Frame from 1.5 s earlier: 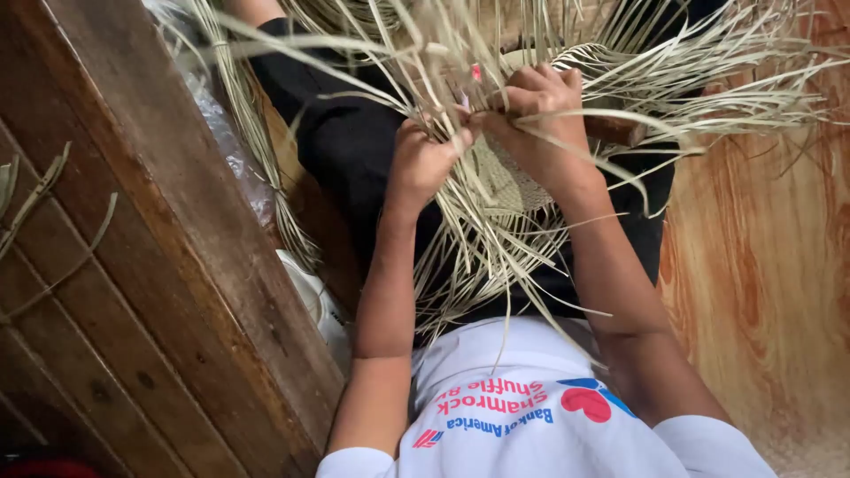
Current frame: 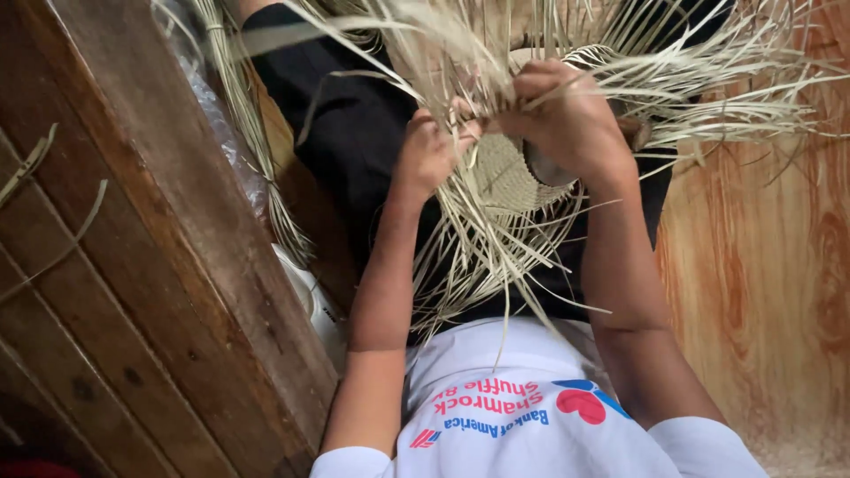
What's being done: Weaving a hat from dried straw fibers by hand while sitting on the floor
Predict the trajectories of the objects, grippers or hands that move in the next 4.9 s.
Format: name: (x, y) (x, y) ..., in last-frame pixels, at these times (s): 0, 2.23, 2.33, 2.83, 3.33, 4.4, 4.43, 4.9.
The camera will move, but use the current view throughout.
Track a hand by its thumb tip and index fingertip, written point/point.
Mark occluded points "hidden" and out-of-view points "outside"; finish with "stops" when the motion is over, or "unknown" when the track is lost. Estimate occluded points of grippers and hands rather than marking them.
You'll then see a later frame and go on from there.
partly woven straw hat: (505, 146) (516, 151) (518, 153) (525, 140) (544, 147) (522, 153) stops
left hand: (472, 128)/(461, 118) (479, 126)/(476, 119) (481, 124)/(479, 121) (489, 123)/(475, 123) (531, 113)/(505, 131) (499, 125)/(478, 133) (501, 126)/(486, 122) (500, 126)/(496, 90)
right hand: (493, 129)/(515, 120) (518, 141)/(522, 146) (517, 120)/(518, 121) (520, 106)/(536, 113) (540, 130)/(548, 133) (514, 143)/(525, 146) (516, 147)/(519, 147) (538, 125)/(537, 127)

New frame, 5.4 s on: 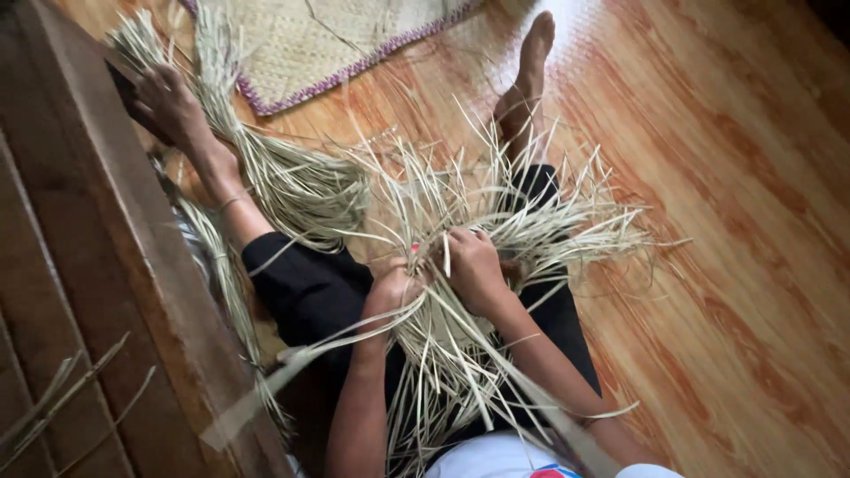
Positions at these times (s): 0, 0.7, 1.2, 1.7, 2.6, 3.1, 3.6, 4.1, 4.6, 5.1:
left hand: (421, 285)/(426, 272) (397, 264)/(406, 263) (406, 267)/(400, 266) (429, 265)/(417, 270) (411, 277)/(414, 263) (417, 282)/(413, 268) (417, 280)/(406, 267) (420, 277)/(416, 263) (419, 275)/(415, 268) (412, 272)/(418, 270)
right hand: (435, 257)/(442, 255) (430, 265)/(438, 265) (429, 275)/(436, 277) (439, 276)/(436, 280) (435, 277)/(428, 276) (425, 249)/(427, 252) (424, 261)/(424, 259) (429, 260)/(433, 256) (432, 253)/(437, 254) (423, 269)/(423, 261)

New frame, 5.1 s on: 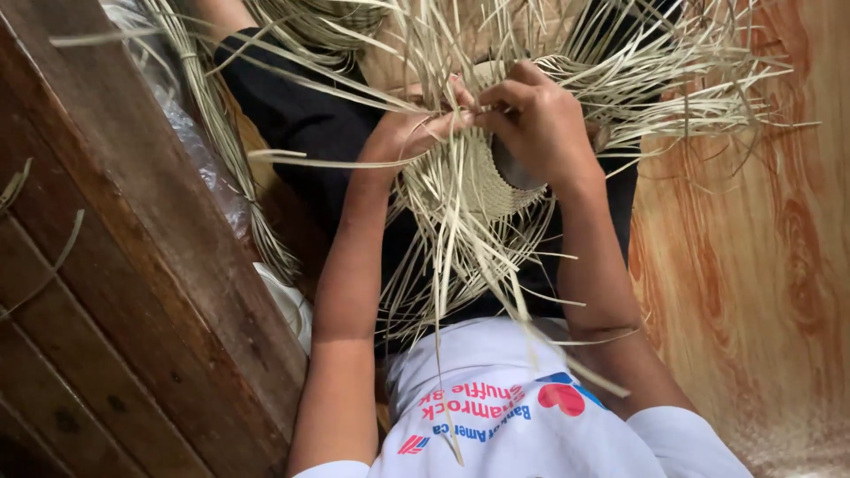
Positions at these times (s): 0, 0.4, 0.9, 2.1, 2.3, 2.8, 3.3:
right hand: (479, 117)/(481, 105) (481, 102)/(485, 95) (487, 59)/(498, 59) (501, 105)/(493, 102) (495, 96)/(496, 84) (488, 71)/(496, 65) (505, 107)/(508, 101)

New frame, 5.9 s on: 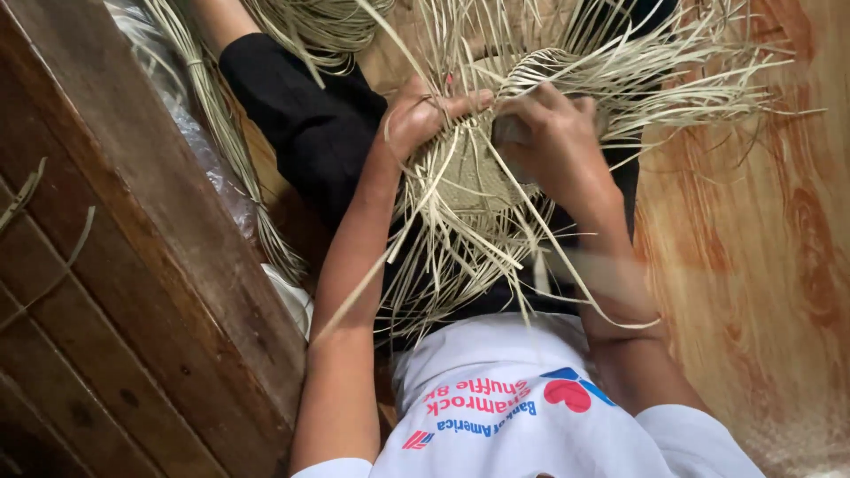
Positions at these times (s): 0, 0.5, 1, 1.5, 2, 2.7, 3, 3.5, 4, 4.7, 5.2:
left hand: (484, 104)/(477, 79) (484, 101)/(478, 102) (467, 111)/(453, 115) (474, 121)/(470, 112) (469, 117)/(465, 115) (476, 122)/(475, 109) (473, 120)/(480, 111) (480, 119)/(485, 115) (493, 127)/(477, 120) (440, 105)/(456, 98) (446, 66)/(428, 106)
right hand: (503, 152)/(494, 114) (508, 62)/(521, 59) (487, 111)/(484, 91) (482, 97)/(492, 99) (474, 93)/(483, 86) (483, 56)/(499, 49) (493, 146)/(492, 135) (497, 153)/(491, 151) (519, 255)/(522, 257) (483, 144)/(482, 120) (446, 271)/(447, 267)

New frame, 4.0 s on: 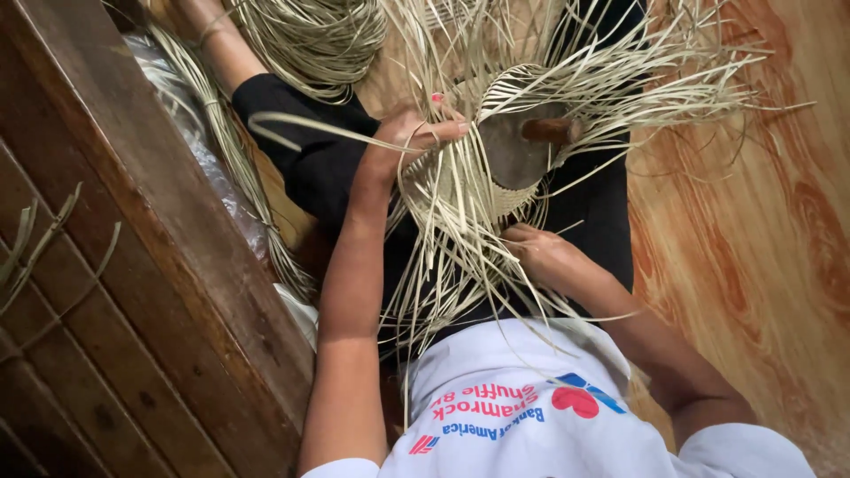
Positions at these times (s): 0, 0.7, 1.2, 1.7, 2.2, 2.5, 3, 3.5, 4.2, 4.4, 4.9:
left hand: (468, 136)/(456, 132) (426, 127)/(441, 119) (424, 88)/(414, 127) (404, 138)/(388, 119) (412, 128)/(417, 141) (441, 158)/(425, 156) (359, 114)/(381, 129) (367, 181)/(370, 153) (428, 133)/(421, 138) (461, 127)/(445, 131) (465, 132)/(450, 136)
right hand: (507, 255)/(510, 258) (457, 150)/(454, 129) (427, 263)/(433, 264) (580, 378)/(551, 376) (437, 279)/(423, 266) (469, 228)/(453, 217) (425, 226)/(417, 215) (417, 220)/(419, 216) (420, 244)/(419, 228) (466, 178)/(469, 166) (481, 130)/(468, 108)

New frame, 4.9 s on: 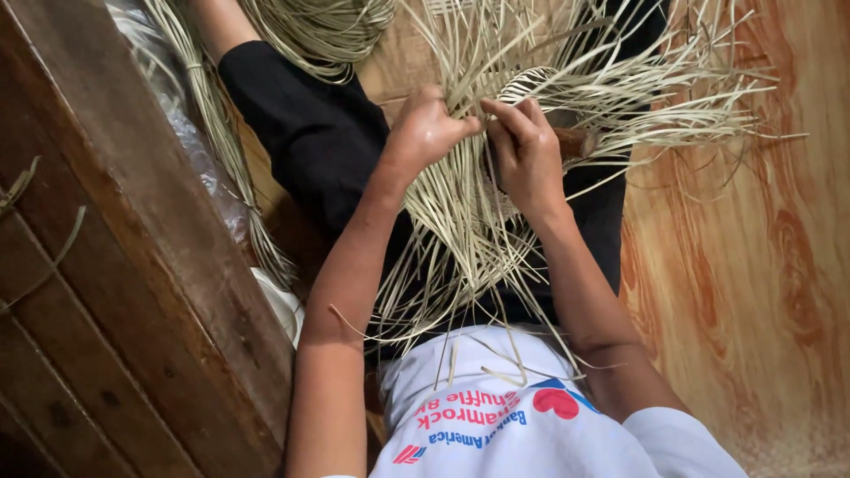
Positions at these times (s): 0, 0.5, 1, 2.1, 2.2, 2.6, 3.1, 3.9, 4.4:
partly woven straw hat: (486, 143) (488, 141) (478, 148) (448, 163) (440, 164) (446, 163) (453, 158) (452, 159) (441, 166)
left hand: (473, 126)/(456, 129) (464, 100)/(453, 120) (461, 119)/(443, 103) (412, 173)/(409, 172) (406, 171)/(404, 166) (391, 184)/(396, 171) (392, 164)/(397, 138) (341, 119)/(374, 96) (366, 174)/(365, 174)
right hand: (493, 129)/(484, 103) (432, 183)/(418, 178) (384, 232)/(370, 227) (350, 251)/(357, 250) (350, 264)/(347, 260) (381, 169)/(390, 167) (389, 164)/(390, 158) (390, 166)/(394, 158) (388, 167)/(388, 163)

